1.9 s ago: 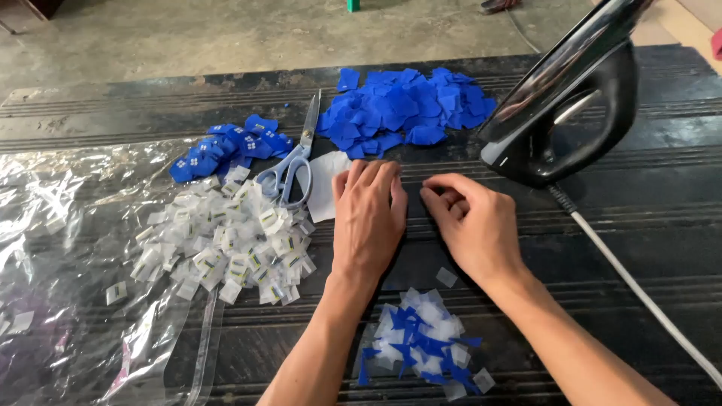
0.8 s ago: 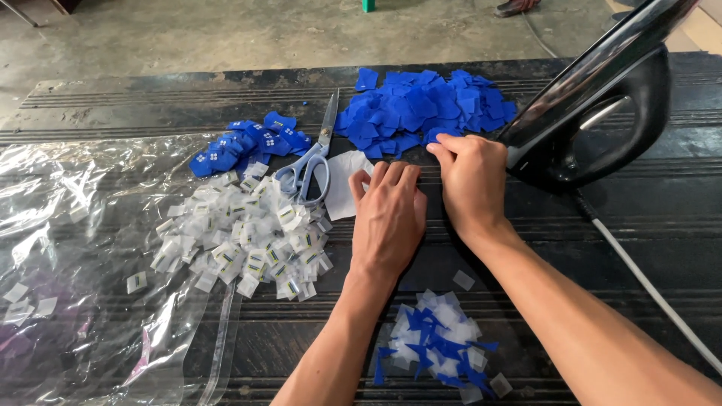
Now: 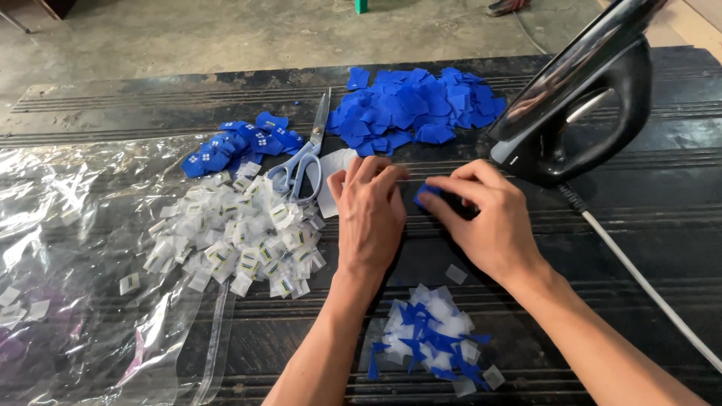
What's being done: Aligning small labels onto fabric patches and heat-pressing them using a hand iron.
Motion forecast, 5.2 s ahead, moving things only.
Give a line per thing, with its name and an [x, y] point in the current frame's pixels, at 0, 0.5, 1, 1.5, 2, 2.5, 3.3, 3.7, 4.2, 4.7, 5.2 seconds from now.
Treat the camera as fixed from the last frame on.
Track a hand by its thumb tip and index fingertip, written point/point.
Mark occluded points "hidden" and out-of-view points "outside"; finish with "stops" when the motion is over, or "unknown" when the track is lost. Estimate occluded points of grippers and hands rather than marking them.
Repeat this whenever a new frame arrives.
left hand: [389, 183]/[408, 179] [389, 184]/[407, 181] [390, 191]/[403, 177] [310, 228]/[291, 187] [296, 225]/[266, 177] [280, 220]/[247, 171] [271, 209]/[240, 166] [290, 214]/[265, 178] [278, 214]/[280, 199] [312, 214]/[312, 214] [309, 223]/[309, 218]
right hand: [422, 199]/[426, 180] [430, 198]/[430, 176] [428, 201]/[432, 184] [436, 196]/[433, 187] stops

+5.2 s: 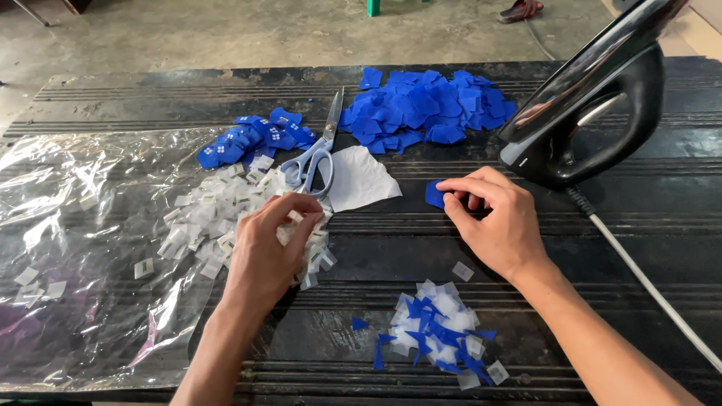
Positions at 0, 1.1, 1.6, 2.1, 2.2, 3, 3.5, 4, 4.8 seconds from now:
small translucent label: hidden [312, 198] [427, 172] [441, 176] [441, 177] [438, 187] [439, 191] [435, 188] [440, 184]
left hand: [322, 216]/[321, 211] [306, 197]/[308, 193] [423, 171]/[426, 158] [435, 179]/[432, 173] [433, 179]/[434, 176] [433, 189]/[430, 170] [429, 189]/[434, 181] [430, 191]/[431, 183] [422, 213]/[440, 206]
right hand: [446, 197]/[440, 189] [446, 196]/[440, 188] [447, 184]/[441, 175] [443, 189]/[448, 167] [443, 190]/[447, 171] [442, 193]/[439, 178] [437, 198]/[439, 179] [436, 203]/[438, 190] [444, 189]/[446, 180]

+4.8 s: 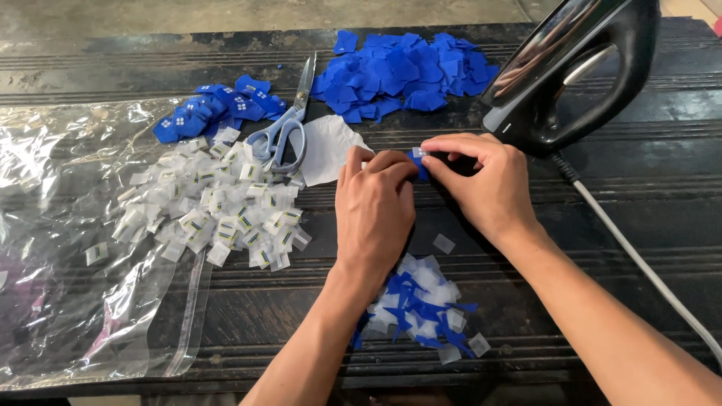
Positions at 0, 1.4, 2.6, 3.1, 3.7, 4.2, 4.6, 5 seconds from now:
left hand: [399, 184]/[418, 175] [402, 181]/[417, 174] [402, 179]/[419, 176] [402, 180]/[418, 175] [400, 182]/[417, 176] [401, 176]/[415, 172] [361, 192]/[357, 143] [351, 179]/[353, 156]
right hand: [423, 158]/[424, 148] [424, 159]/[418, 142] [425, 154]/[419, 139] [421, 158]/[419, 142] [423, 159]/[419, 141] [433, 146]/[424, 137] [438, 144]/[430, 139] [440, 143]/[430, 141]

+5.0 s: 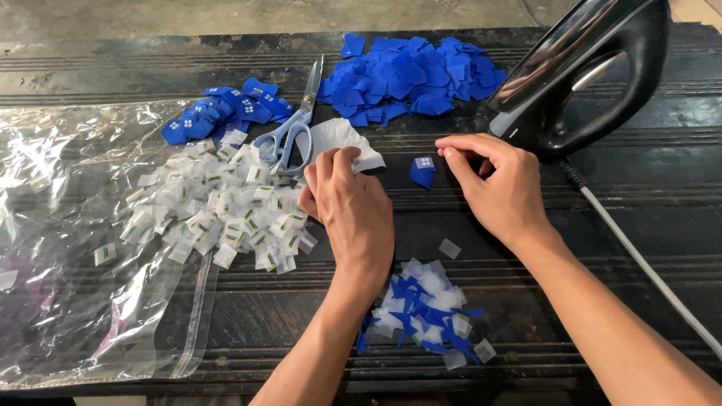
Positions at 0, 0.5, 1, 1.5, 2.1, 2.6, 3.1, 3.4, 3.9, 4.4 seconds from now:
white paper sheet: [344, 147] [369, 130] [436, 150] [432, 170] [428, 171] [427, 170] [433, 174] stops
black and chrome clothes iron: [583, 71] [583, 71] [583, 71] [583, 71] [583, 71] [583, 71] [583, 71] [583, 71] [577, 65] [565, 145]
left hand: [358, 182]/[360, 159] [376, 157]/[381, 139] [440, 199]/[462, 175] [433, 192]/[403, 164] [429, 188]/[403, 152] [428, 191]/[404, 157] stops
right hand: [447, 147]/[437, 145] [447, 141]/[439, 142] [460, 138]/[455, 157] [449, 151]/[456, 167] [435, 169]/[443, 161] [439, 170]/[443, 161] [609, 98]/[647, 143] [620, 77]/[638, 94] [613, 24]/[621, 47] [519, 85]/[592, 70]

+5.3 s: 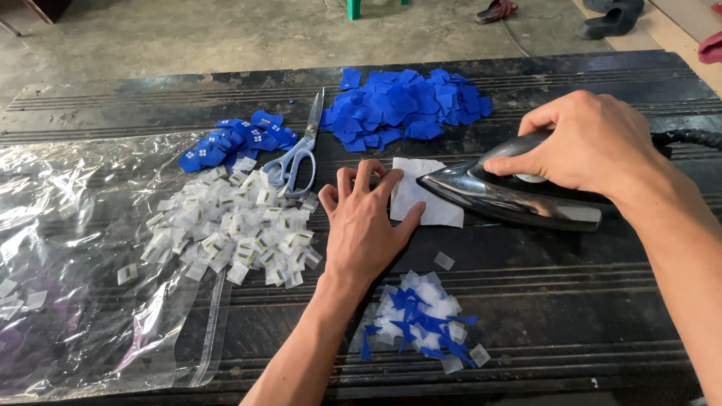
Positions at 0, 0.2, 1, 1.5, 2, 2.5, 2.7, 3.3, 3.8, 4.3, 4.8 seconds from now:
white paper sheet: [425, 193] [425, 193] [425, 193] [425, 193] [425, 193] [425, 193] [426, 189] [418, 173] [412, 165] [364, 178] [338, 174]
black and chrome clothes iron: [521, 184] [518, 182] [537, 146] [563, 84] [547, 95] stops
left hand: [422, 206]/[401, 180] [423, 206]/[402, 180] [421, 206]/[401, 179] [422, 205]/[402, 180] [421, 206]/[401, 181] [419, 234]/[423, 189] [415, 231]/[416, 201] [403, 190]/[406, 183] [394, 181]/[397, 173] [373, 186]/[355, 172] [377, 181]/[346, 156]
right hand: [481, 165]/[526, 158] [481, 165]/[523, 156] [515, 109]/[567, 101] [624, 56]/[613, 68] [598, 81]/[580, 100] [494, 151]/[504, 161] [459, 174]/[468, 175] [465, 170]/[463, 191] [426, 195]/[422, 195] stops

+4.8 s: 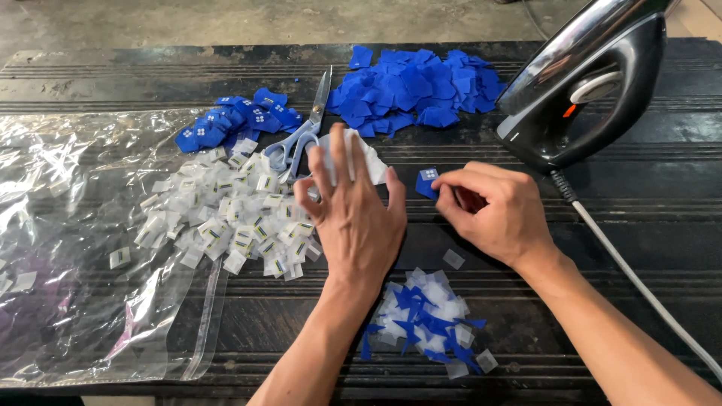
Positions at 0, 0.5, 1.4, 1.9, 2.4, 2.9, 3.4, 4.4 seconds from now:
small translucent label: [429, 175] [432, 177] [436, 175] [433, 172] [435, 171] [433, 171] [437, 170] [440, 282]
left hand: [386, 171]/[353, 143] [427, 197]/[420, 174] [426, 182]/[426, 180] [426, 178]/[431, 174] [430, 182]/[430, 174] [427, 179]/[429, 176] [425, 176]/[427, 174] [410, 171]/[418, 157]
right hand: [437, 185]/[434, 187] [430, 188]/[436, 169] [431, 184]/[435, 153] [433, 181]/[436, 172] [435, 178]/[437, 173] [433, 179]/[436, 177] [440, 170]/[442, 170] [441, 293]/[442, 281]

